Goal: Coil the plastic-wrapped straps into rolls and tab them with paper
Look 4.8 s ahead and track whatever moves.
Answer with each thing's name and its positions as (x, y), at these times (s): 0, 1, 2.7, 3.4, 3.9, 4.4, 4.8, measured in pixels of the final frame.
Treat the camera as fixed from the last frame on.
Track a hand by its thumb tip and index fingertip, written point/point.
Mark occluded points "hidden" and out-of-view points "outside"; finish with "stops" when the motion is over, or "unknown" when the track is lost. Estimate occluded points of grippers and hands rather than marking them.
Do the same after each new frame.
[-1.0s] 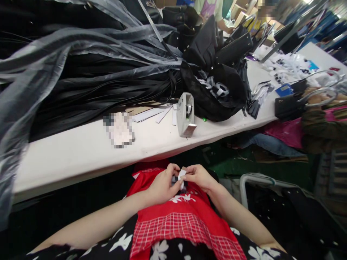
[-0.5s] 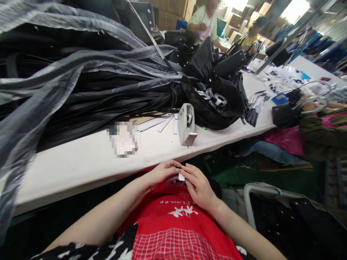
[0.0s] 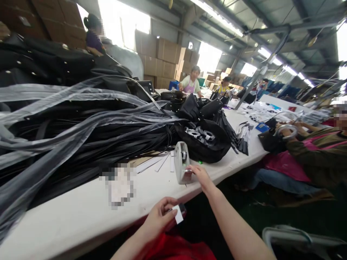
plastic-wrapped black strap: (176, 214) (177, 203) hidden (200, 132) stops
plastic-wrapped black strap: hidden hidden hidden (77, 138) (211, 187) (262, 227) (223, 218)
white and brown paper strip: (178, 214) (180, 201) hidden hidden hidden hidden hidden
left hand: (179, 209)/(177, 204) (182, 199)/(179, 197) (145, 203)/(150, 198) (85, 148)/(83, 151) outside (187, 239)/(177, 259) (197, 238)/outside
right hand: (190, 165)/(188, 168) (182, 204)/(186, 214) unknown

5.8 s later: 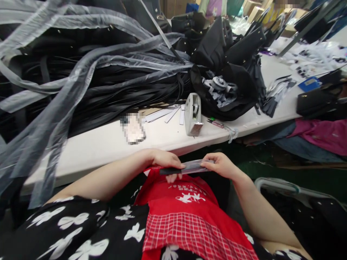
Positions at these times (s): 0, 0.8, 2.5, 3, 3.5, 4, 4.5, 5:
plastic-wrapped black strap: (191, 167) (207, 160) (211, 150) (206, 140) (210, 126) (217, 139) (212, 147) (210, 138)
left hand: (190, 169)/(180, 181) (206, 136)/(206, 141) unknown
right hand: (201, 164)/(202, 166) (207, 143)/(203, 157) (212, 154)/(211, 135) (217, 147)/(209, 151) (222, 133)/(201, 137) (224, 142)/(212, 134) (209, 147)/(208, 143) (210, 144)/(207, 139)

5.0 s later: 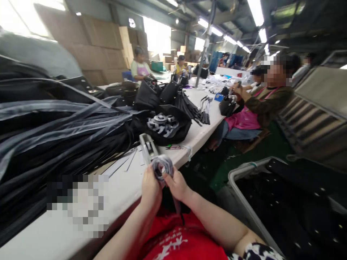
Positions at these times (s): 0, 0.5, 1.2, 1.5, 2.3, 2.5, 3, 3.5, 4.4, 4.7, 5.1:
plastic-wrapped black strap: (162, 168) (165, 177) (164, 179) (161, 182) (163, 180) (161, 181) (159, 190) (160, 196) (166, 224) (164, 225) (159, 225)
right hand: (162, 174)/(161, 169) (164, 183)/(163, 178) (163, 176)/(165, 178) (160, 179)/(163, 181) (162, 177)/(165, 180) (162, 178)/(165, 181) (158, 185)/(162, 184) (159, 195)/(163, 194) (162, 212)/(166, 215) (161, 228)/(164, 221) (162, 222)/(164, 215)

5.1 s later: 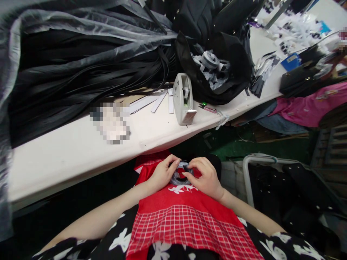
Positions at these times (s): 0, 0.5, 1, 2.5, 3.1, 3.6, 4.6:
plastic-wrapped black strap: (182, 174) (182, 172) (180, 172) (172, 174) (173, 171) stops
white and brown paper strip: hidden hidden hidden hidden hidden (146, 119) (149, 101)
white paper strip: hidden hidden hidden (132, 107) (142, 125) (151, 116) (151, 116)
left hand: (178, 161)/(180, 164) (182, 162)/(184, 165) (181, 163)/(183, 161) (171, 166)/(174, 162) (174, 163)/(176, 160) stops
right hand: (185, 173)/(188, 168) (184, 173)/(187, 175) (185, 154)/(189, 159) (141, 99)/(139, 97) (150, 128)/(151, 128) (151, 127)/(151, 125) (154, 107)/(160, 109)

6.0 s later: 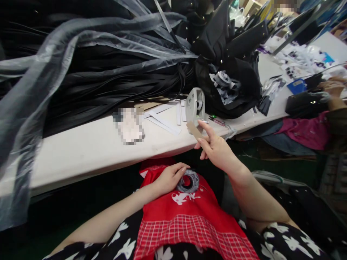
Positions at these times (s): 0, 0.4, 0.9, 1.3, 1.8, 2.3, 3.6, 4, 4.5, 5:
white and brown paper strip: (196, 133) (230, 168) (217, 182) (210, 180) (215, 190) (210, 192) hidden (195, 187) (193, 186) (193, 184)
left hand: (186, 169)/(190, 170) (192, 168)/(193, 170) (192, 166)/(193, 166) (192, 164)/(192, 165) (192, 172)/(193, 165) (190, 174)/(193, 167) (187, 178)/(194, 170) stops
right hand: (198, 140)/(197, 125) (217, 166)/(209, 164) (210, 181)/(204, 173) (209, 181)/(206, 175) (203, 183)/(201, 178) (202, 183)/(199, 178) (195, 181)/(194, 178) (195, 164)/(190, 173) (192, 165)/(190, 167) (200, 190)/(193, 190)

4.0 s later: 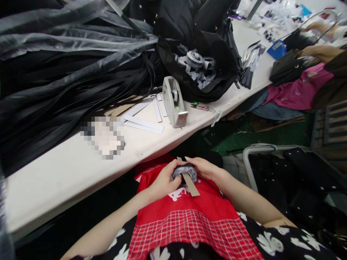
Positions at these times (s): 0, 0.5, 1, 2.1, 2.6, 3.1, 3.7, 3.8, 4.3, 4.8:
plastic-wrapped black strap: (185, 173) (185, 174) (183, 174) (195, 183) (196, 185) (197, 184) (187, 170) (186, 163) (166, 146) (161, 144)
white and brown paper strip: (188, 181) (186, 180) (185, 178) (197, 166) (195, 174) (198, 172) (190, 161) (190, 156) (167, 140) (161, 139)
left hand: (179, 178)/(187, 166) (179, 179)/(187, 166) (179, 177)/(186, 165) (194, 176)/(190, 170) (197, 179)/(194, 179) (199, 181)/(198, 182) (190, 159)/(194, 155) (188, 149)/(193, 150) (165, 132)/(169, 130) (157, 132)/(163, 130)
right hand: (185, 157)/(183, 167) (182, 159)/(181, 161) (193, 182)/(185, 184) (195, 172)/(196, 171) (193, 171)/(196, 174) (196, 176)/(197, 173) (196, 163)/(185, 158) (196, 160)/(185, 152) (187, 103)/(183, 107) (179, 108)/(178, 111)

